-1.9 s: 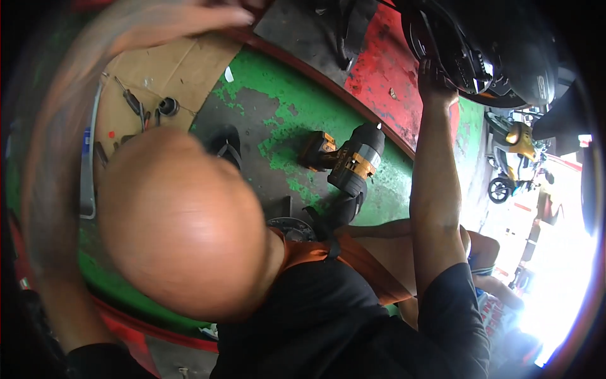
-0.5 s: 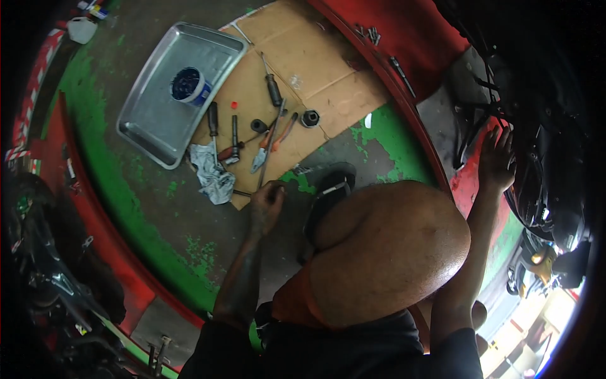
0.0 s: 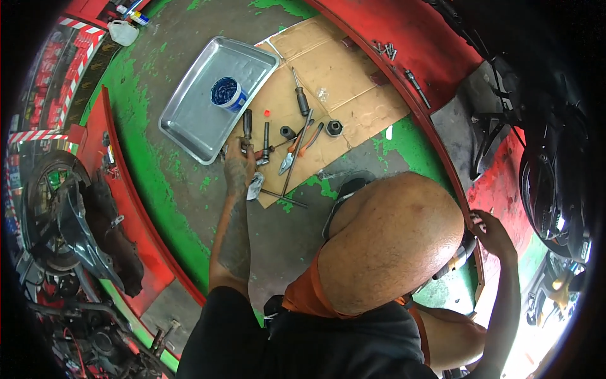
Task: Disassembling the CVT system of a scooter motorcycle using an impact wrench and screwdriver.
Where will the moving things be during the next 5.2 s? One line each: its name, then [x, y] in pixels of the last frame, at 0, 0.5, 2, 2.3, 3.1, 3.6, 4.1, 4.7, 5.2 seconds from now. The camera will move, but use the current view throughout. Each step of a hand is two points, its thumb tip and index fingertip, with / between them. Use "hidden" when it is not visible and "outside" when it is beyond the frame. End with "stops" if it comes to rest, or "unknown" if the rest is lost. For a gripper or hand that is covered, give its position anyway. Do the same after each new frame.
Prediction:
large black-handled screwdriver: [247, 129] [248, 129] [275, 100] [461, 163] [507, 238] [520, 196] [527, 184] [538, 185] [523, 187]
left hand: [254, 147]/[249, 144] [262, 157]/[255, 142] [260, 122]/[262, 126] [526, 214]/[526, 197] [548, 172]/[532, 166] [552, 169]/[549, 157] [555, 183]/[554, 168] stops
right hand: [474, 225]/[472, 213] [479, 265]/[479, 251] [507, 253]/[510, 237] [527, 282]/[560, 244] [523, 273]/[523, 270] [537, 256]/[535, 248] [543, 249]/[541, 240] [552, 244]/[549, 239] [540, 249]/[537, 248]

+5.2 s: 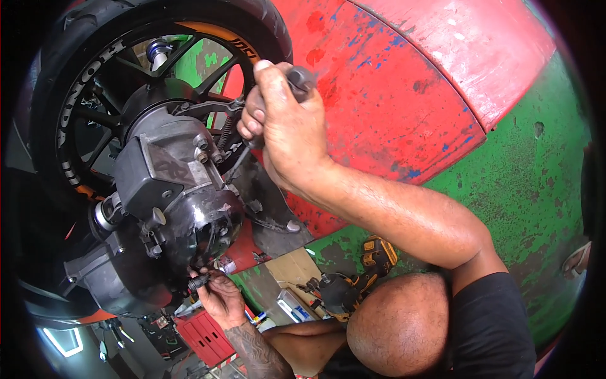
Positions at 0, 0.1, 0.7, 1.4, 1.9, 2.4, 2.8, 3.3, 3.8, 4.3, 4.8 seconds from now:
large black-handled screwdriver: [260, 128] [267, 136] [269, 150] [269, 124] [258, 139] [282, 161] [259, 157] [255, 160] [251, 163] [259, 139] [303, 162]
black CVT cover with kick-start lever: [205, 227] [206, 227] [208, 228] [206, 227] [206, 228] [206, 228] [212, 227] [196, 228] [209, 219] [204, 235] [230, 258]
left hand: [199, 285]/[192, 270] [200, 286]/[192, 269] [198, 284]/[192, 272] [196, 284]/[192, 272] [199, 286]/[193, 273] [198, 286]/[191, 273] [202, 285]/[200, 274] [197, 278]/[196, 264] [199, 280]/[198, 270] [220, 283]/[216, 274] [237, 291]/[233, 284]
right hand: [264, 63]/[269, 91] [273, 68]/[278, 98] [273, 92]/[275, 121] [280, 60]/[282, 87] [265, 72]/[268, 99] [296, 105]/[296, 131] [257, 98]/[261, 123] [255, 54]/[249, 68] [258, 85]/[253, 111] [279, 50]/[278, 85] [273, 131]/[293, 142]

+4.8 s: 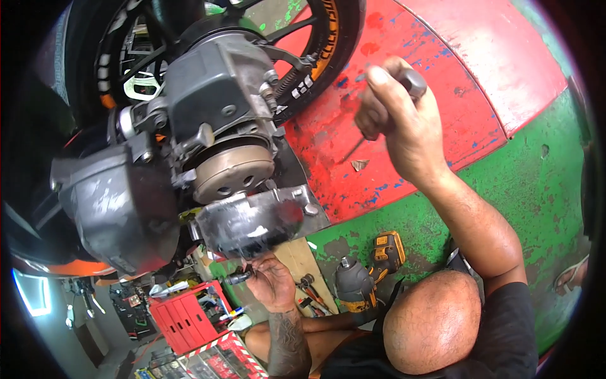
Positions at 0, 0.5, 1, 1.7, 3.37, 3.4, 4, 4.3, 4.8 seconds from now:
large black-handled screwdriver: [383, 114] [414, 128] [403, 138] stops
black CVT cover with kick-start lever: [251, 223] [298, 272] [290, 214] [298, 213] [507, 99] [494, 88] [455, 69] [477, 72] [442, 65]
left hand: [246, 266]/[243, 257] [256, 306]/[257, 293] [277, 276]/[281, 270] [332, 252]/[317, 238] [516, 84]/[514, 92] [508, 73]/[507, 81] [437, 77]/[425, 86] [397, 260]/[393, 254] [426, 262]/[424, 258]
right hand: [378, 73]/[383, 92] [415, 90]/[417, 93] [352, 181]/[358, 175] [389, 134]/[351, 154] [558, 199]/[555, 179] [556, 188]/[550, 168] [514, 129]/[510, 140] [536, 126]/[521, 142] [563, 189]/[544, 195]

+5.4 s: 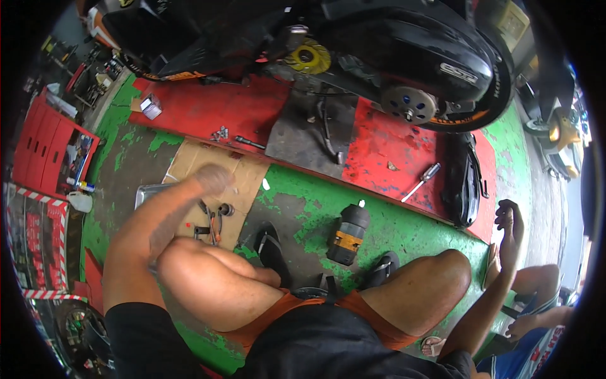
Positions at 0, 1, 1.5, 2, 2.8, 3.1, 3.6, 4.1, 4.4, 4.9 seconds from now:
crumpled white rag: hidden [199, 263] [190, 264] [164, 282] [177, 253] [182, 256] stops
black deep impact socket: [202, 230] [202, 230] [202, 230] [202, 230] [202, 230] [202, 230] [202, 230] [238, 178] [269, 147] [321, 146]
left hand: [226, 188]/[227, 186] [195, 157]/[195, 148] [200, 277]/[191, 271] [160, 287]/[157, 285] [176, 253]/[171, 247] [199, 256]/[193, 248] [207, 232]/[199, 228] [241, 169]/[238, 169] [262, 157]/[253, 135] [206, 265]/[203, 261]
right hand: [510, 211]/[502, 209] [439, 211]/[439, 205] [440, 212]/[434, 208] [432, 213]/[431, 209] [435, 217]/[431, 216] [438, 219]/[436, 217] [436, 215]/[431, 210] [285, 137]/[280, 147] [285, 135]/[275, 139] [322, 143]/[315, 130]

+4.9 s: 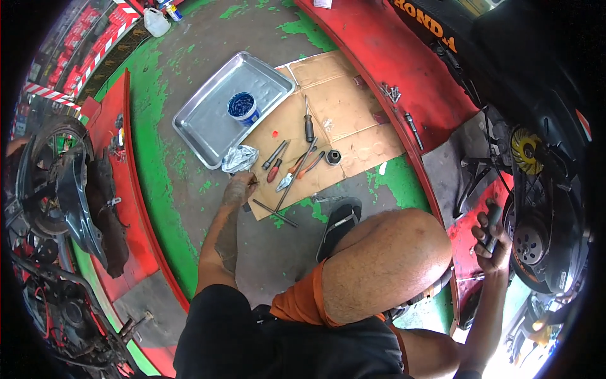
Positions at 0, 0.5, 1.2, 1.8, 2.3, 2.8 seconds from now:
T-handle socket wrench: [294, 180] [294, 180] [296, 175] [319, 158] [328, 159] hidden
black deep impact socket: [491, 226] [494, 309] [472, 310] [466, 308] [480, 288] hidden
left hand: [254, 185]/[253, 178] [281, 152]/[281, 142] [286, 193]/[276, 190] [304, 184]/[295, 177] [322, 150]/[308, 150] [362, 122]/[361, 131]
right hand: [497, 228]/[491, 203] [497, 304]/[498, 283] [471, 313]/[473, 300] [465, 317]/[468, 298] [478, 307]/[475, 284] [472, 335]/[463, 309]

